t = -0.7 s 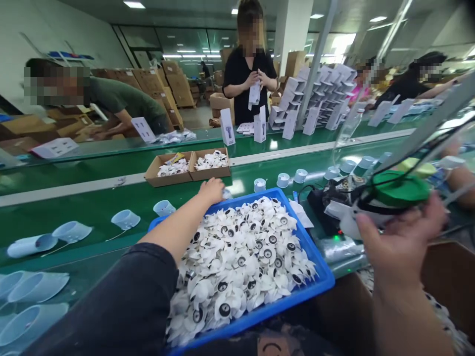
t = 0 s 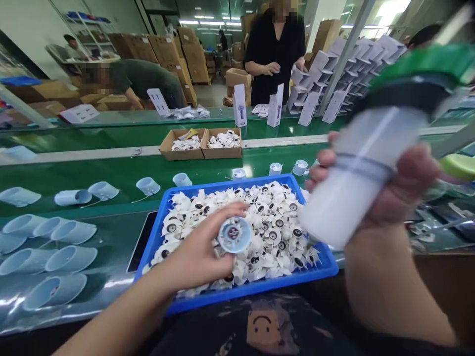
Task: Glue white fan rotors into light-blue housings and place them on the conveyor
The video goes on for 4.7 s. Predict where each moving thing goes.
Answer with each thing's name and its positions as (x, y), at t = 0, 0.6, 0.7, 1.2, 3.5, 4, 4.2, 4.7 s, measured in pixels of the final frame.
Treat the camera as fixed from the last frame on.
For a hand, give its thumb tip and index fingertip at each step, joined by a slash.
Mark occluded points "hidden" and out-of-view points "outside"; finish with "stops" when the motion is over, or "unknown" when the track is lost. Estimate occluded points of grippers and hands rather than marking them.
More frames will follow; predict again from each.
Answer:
white glue bottle with green cap: (375, 153) (288, 154) (286, 161) (359, 193) (417, 226) (421, 229) (404, 194) (321, 172)
light-blue fan housing: (235, 234) (261, 253) (260, 257) (199, 219) (218, 175) (224, 180) stops
light-blue fan housing: (182, 180) (182, 180) (182, 180) (182, 180) hidden (177, 169) (201, 225) (251, 269)
left hand: (231, 250)/(244, 215) (278, 271)/(269, 243) (277, 278)/(270, 247) (219, 225)/(208, 200) (224, 172)/(221, 167) (185, 177)/(181, 161) (201, 234)/(201, 198) (259, 278)/(263, 246)
right hand: (395, 148)/(338, 143) (279, 158)/(267, 164) (278, 154)/(263, 159) (304, 218)/(329, 184) (400, 238)/(402, 219) (445, 224)/(410, 208) (473, 193)/(377, 167) (322, 173)/(268, 177)

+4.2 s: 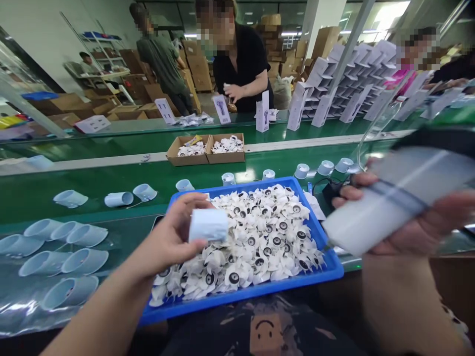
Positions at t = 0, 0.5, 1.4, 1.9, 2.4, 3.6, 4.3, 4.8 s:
white glue bottle with green cap: (401, 193) (318, 173) (307, 181) (291, 179) (368, 200) stops
light-blue fan housing: (209, 225) (258, 263) (257, 260) (251, 249) (197, 226) (207, 242) (237, 259) (252, 250)
white fan rotor: hidden hidden hidden hidden hidden (248, 236) (247, 258) (254, 250)
left hand: (208, 235)/(207, 201) (264, 277)/(267, 247) (265, 273)/(269, 240) (258, 266)/(262, 229) (211, 234)/(207, 214) (214, 255)/(215, 221) (247, 272)/(247, 241) (250, 259)/(256, 225)
right hand: (463, 190)/(375, 168) (320, 174)/(271, 179) (309, 185)/(270, 168) (315, 170)/(294, 160) (299, 233)/(284, 222) (254, 239)/(247, 230) (244, 260)/(241, 249) (272, 253)/(267, 240)

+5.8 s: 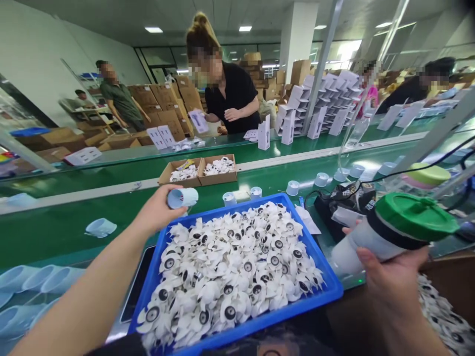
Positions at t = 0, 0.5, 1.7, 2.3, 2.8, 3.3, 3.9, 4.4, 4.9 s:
white glue bottle with green cap: (386, 232) (383, 209) hidden (349, 213) (349, 213) (349, 213) (349, 213) (389, 237) (363, 215)
light-blue fan housing: (182, 198) (199, 283) (183, 270) (188, 269) (193, 275) (225, 294) (218, 197) (221, 201) (221, 201)
light-blue fan housing: (173, 220) (173, 220) (173, 220) (173, 220) (173, 220) (173, 220) (184, 203) (189, 195) (184, 273)
white fan rotor: hidden hidden hidden hidden (271, 267) (247, 289) hidden hidden hidden
left hand: (189, 207)/(182, 190) (212, 297)/(207, 250) (212, 270)/(204, 244) (212, 276)/(206, 248) (210, 288)/(210, 251) (240, 305)/(243, 270) (223, 200)/(221, 189) (196, 203)/(186, 191) (203, 281)/(201, 250)
right hand: (355, 248)/(393, 231) (383, 214)/(366, 200) unknown

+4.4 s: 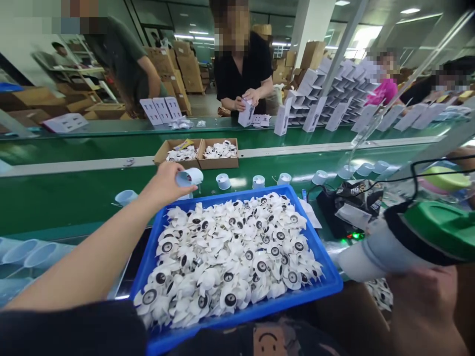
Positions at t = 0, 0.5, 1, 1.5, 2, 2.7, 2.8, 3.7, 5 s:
white glue bottle with green cap: (405, 240) (395, 218) (313, 207) (318, 218) (383, 223) stops
light-blue fan housing: (189, 178) (189, 263) (249, 316) (249, 306) (165, 264) (162, 272) (161, 270) (161, 263) (240, 182)
left hand: (196, 187)/(185, 174) (206, 271)/(205, 239) (275, 329)/(260, 288) (274, 330)/(267, 271) (196, 262)/(185, 243) (198, 267)/(188, 247) (196, 266)/(186, 247) (189, 259)/(177, 238) (241, 184)/(241, 174)
right hand: (414, 262)/(403, 222) (451, 212)/(341, 189) (346, 248)/(276, 210) (359, 243)/(289, 196) (308, 240)/(332, 220) (259, 233)/(249, 233) (259, 232)/(250, 232) (249, 235)/(248, 230) (315, 287)/(321, 292)

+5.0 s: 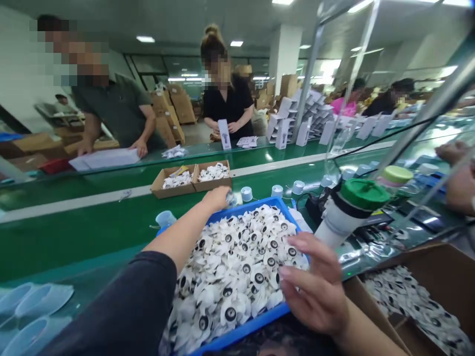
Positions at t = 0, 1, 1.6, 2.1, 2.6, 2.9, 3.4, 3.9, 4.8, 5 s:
white glue bottle with green cap: (345, 213) (331, 211) (277, 195) (298, 196) (366, 219) stops
light-blue fan housing: (231, 199) (253, 199) stops
light-blue fan housing: hidden (202, 284) (250, 297) (246, 292) (180, 277) (178, 282) (170, 282) (220, 293) (225, 270) (209, 206)
white fan rotor: hidden hidden hidden hidden hidden hidden (244, 261) (223, 287) (229, 269) (211, 205)
left hand: (234, 200)/(233, 192) (204, 308)/(198, 256) (266, 320)/(254, 287) (255, 318)/(249, 268) (197, 282)/(186, 262) (194, 286)/(184, 265) (187, 288)/(172, 265) (227, 306)/(222, 271) (229, 286)/(230, 245) (217, 219)/(214, 201)
right hand: (298, 279)/(295, 275) (348, 201)/(301, 191) (248, 230)/(240, 195) (278, 214)/(262, 188) (283, 258)/(279, 239) (244, 270)/(238, 261) (244, 261)/(239, 253) (232, 290)/(226, 276) (278, 279)/(270, 262) unknown

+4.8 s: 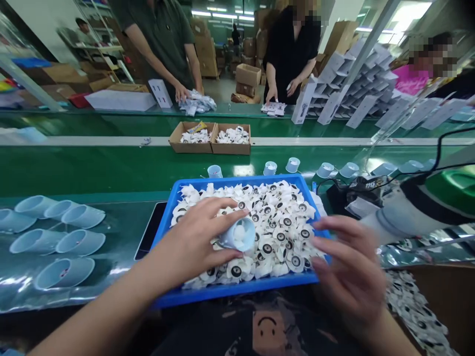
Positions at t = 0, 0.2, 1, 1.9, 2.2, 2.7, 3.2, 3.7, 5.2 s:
white glue bottle with green cap: (416, 211) (416, 211) (434, 240) (313, 204) (305, 200) (324, 224) (339, 242) stops
light-blue fan housing: (237, 233) (227, 168) (236, 175) stops
light-blue fan housing: (215, 172) hidden hidden (233, 296) (230, 295) (140, 229) (141, 238) (148, 234) (220, 260)
white fan rotor: (243, 233) (230, 167) hidden hidden hidden hidden hidden hidden hidden
left hand: (241, 249)/(247, 212) (234, 183)/(233, 163) unknown

